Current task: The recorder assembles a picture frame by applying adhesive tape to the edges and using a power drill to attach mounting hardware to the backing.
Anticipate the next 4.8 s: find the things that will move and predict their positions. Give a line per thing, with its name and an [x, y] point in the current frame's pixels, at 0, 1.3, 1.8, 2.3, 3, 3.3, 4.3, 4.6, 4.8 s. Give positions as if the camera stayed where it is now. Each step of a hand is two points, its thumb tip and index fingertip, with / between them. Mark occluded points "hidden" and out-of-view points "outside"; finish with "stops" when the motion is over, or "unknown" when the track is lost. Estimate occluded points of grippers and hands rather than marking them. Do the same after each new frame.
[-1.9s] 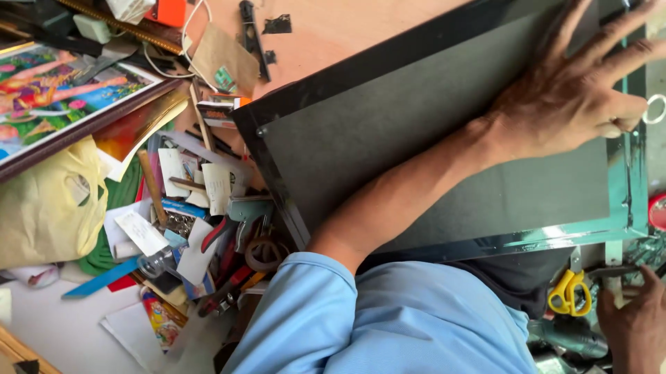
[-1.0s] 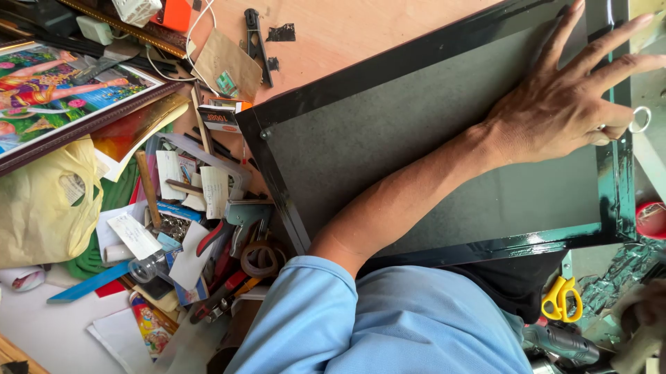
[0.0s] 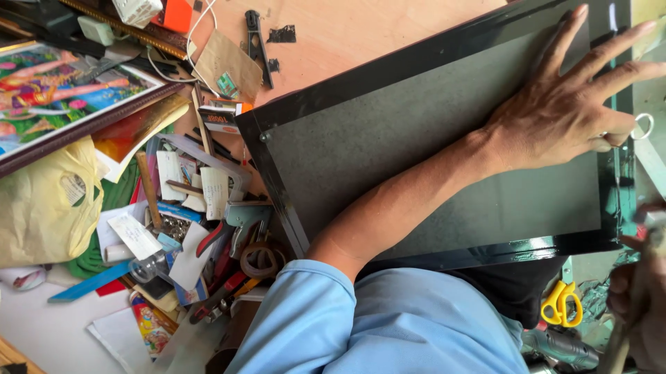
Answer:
wooden-handled hammer: [639, 286] [661, 170] outside outside [616, 323] [602, 334] [550, 310] stops
black picture frame: [437, 148] [437, 149] [434, 144] [436, 139] [434, 138] [430, 138] [477, 150] stops
metal ring hanger: [639, 128] [641, 129] [629, 135] [632, 128] [637, 118] [632, 120] [629, 143] stops
long steel ruler: [652, 168] [652, 168] [652, 168] [652, 168] [652, 168] [652, 168] [663, 179] [665, 182] [650, 179]
left hand: [625, 135]/[610, 140] [619, 141]/[604, 140] [600, 149]/[594, 141] [616, 124]/[604, 116] [606, 121]/[591, 127] [604, 125]/[605, 127] [601, 154]/[602, 149] [604, 153]/[603, 152] [602, 153]/[609, 149]
right hand: outside/[655, 275] [663, 243]/[637, 234] outside unknown

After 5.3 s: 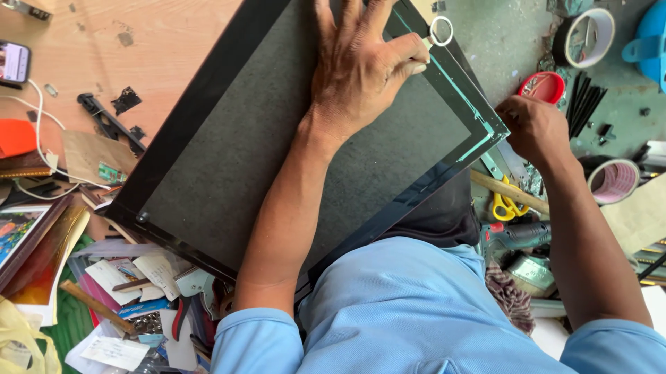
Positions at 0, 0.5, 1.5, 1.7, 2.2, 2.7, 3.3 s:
black picture frame: [307, 130] [314, 141] [309, 149] [309, 149] [312, 155] [323, 147] [315, 149]
metal ring hanger: [435, 36] [444, 57] [449, 59] [451, 57] [449, 73] [453, 74] [446, 77]
long steel ruler: [470, 71] [509, 165] stops
left hand: [420, 60]/[416, 59] [441, 36]/[444, 30] [434, 49]/[443, 58] [433, 44]/[445, 55] [438, 74]/[457, 63] [430, 77]/[457, 70] [435, 82]/[455, 69]
right hand: [502, 116]/[500, 113] [534, 85]/[539, 87] [432, 89]/[437, 96] [451, 95]/[455, 89] [539, 49]/[540, 51] [529, 54]/[535, 52] outside

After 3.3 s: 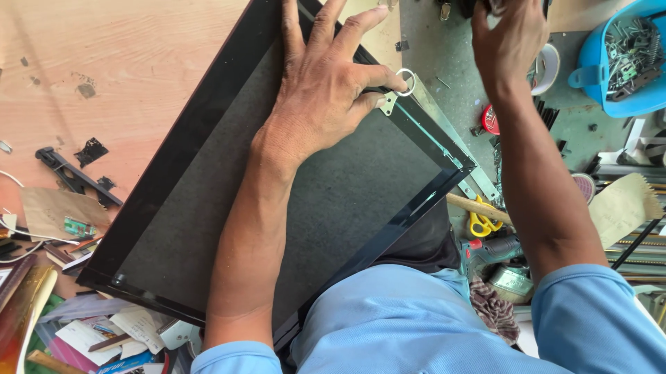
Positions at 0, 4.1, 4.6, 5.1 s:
black picture frame: [281, 171] [279, 187] [275, 181] [272, 182]
left hand: [387, 99]/[401, 86] [387, 85]/[402, 79] [386, 90]/[395, 82] [386, 91]/[392, 82]
right hand: [482, 13]/outside [515, 45]/[507, 37] [445, 109]/[450, 111] [409, 113]/[418, 113]

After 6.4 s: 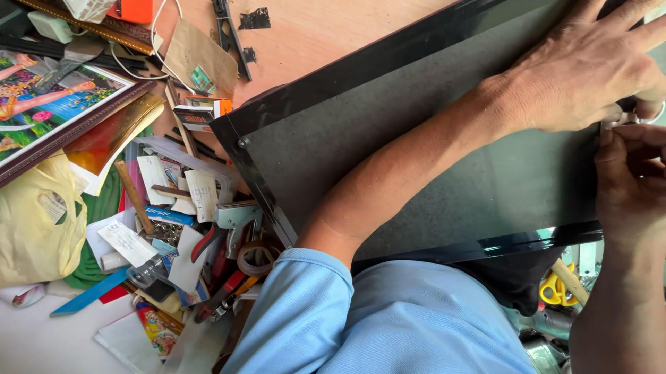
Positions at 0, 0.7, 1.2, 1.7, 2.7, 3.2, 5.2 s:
wooden-handled hammer: [570, 283] [570, 283] [570, 283] [566, 279] outside [655, 227] [596, 284]
cordless power drill: [549, 325] [549, 325] [549, 325] [549, 325] [549, 325] [549, 325] outside
black picture frame: [421, 140] [405, 143] [433, 140] [443, 142] [440, 145] [438, 148] [414, 144]
metal ring hanger: [637, 115] [626, 124] [624, 131] [645, 122] [640, 131] [637, 136] [617, 128]
left hand: [626, 120]/[636, 112] [611, 111]/[630, 113] [613, 124]/[629, 121] [640, 108]/[649, 118] unknown
right hand: [608, 148]/[614, 145] [602, 149]/[610, 148] [615, 245]/[626, 235] [551, 281]/[565, 257] [634, 252]/[648, 230] [634, 268]/[643, 255] outside

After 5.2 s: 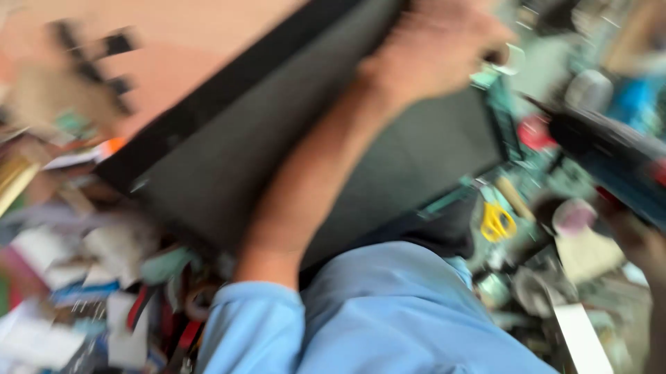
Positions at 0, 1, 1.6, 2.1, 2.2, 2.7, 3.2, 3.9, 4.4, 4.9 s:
cordless power drill: [614, 156] [617, 145] [619, 135] [615, 130] [614, 132] [608, 205] [500, 262] [512, 255] stops
black picture frame: [323, 130] [318, 130] [313, 133] [309, 132] [309, 133] [339, 132] [367, 130] [367, 127] [355, 136] [339, 137]
metal ring hanger: [497, 66] [505, 72] [503, 73] [501, 71] [500, 72] [517, 80] [515, 79] [516, 67] [511, 63] [511, 63]
left hand: [484, 60]/[505, 57] [495, 69]/[510, 59] [492, 69]/[508, 61] [492, 62]/[506, 59] [492, 62]/[506, 58] [499, 78]/[529, 66] [496, 83]/[531, 57] [482, 78]/[525, 41] [497, 69]/[530, 30] [485, 56]/[512, 32]
right hand: [629, 226]/[639, 206] [625, 181]/[607, 161] [608, 180]/[604, 149] [625, 174]/[622, 142] [631, 169]/[624, 140] [599, 192]/[626, 169] [513, 266]/[516, 246] [544, 106]/[552, 100] [530, 87]/[530, 85] [583, 68]/[590, 53]

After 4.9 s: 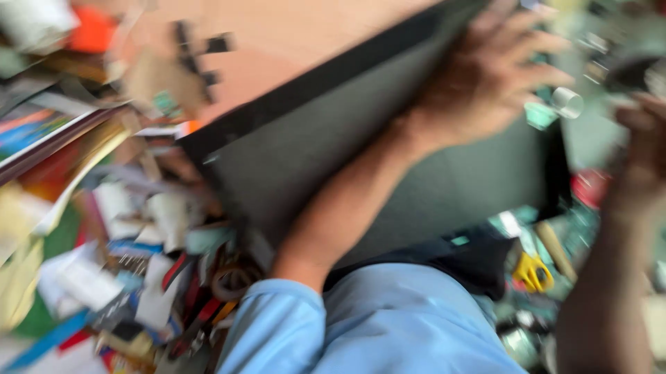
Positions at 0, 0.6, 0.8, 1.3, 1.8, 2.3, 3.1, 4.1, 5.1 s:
wooden-handled hammer: [556, 249] [556, 249] [556, 249] [556, 249] [556, 249] [577, 229] [639, 168] outside hidden
black picture frame: [380, 151] [379, 144] [376, 141] [380, 134] [380, 136] [383, 135] [395, 144] [384, 143] [383, 146]
metal ring hanger: [554, 108] [542, 112] [553, 103] [553, 92] [549, 98] [547, 99] [557, 119] [548, 116] [551, 116]
left hand: [534, 98]/[564, 79] [531, 102]/[556, 80] [529, 107]/[546, 86] [542, 86]/[527, 94] [543, 87]/[527, 97] [540, 91]/[517, 98] [543, 118]/[535, 112] [537, 111]/[527, 108] [537, 100]/[535, 99]
right hand: [632, 124]/[641, 110] [552, 109]/[560, 109] [545, 110]/[553, 110] [541, 116]/[548, 104] [600, 154]/[592, 161] [523, 207]/[535, 197] [651, 204]/[658, 185] [653, 199]/outside [544, 133]/[556, 125]

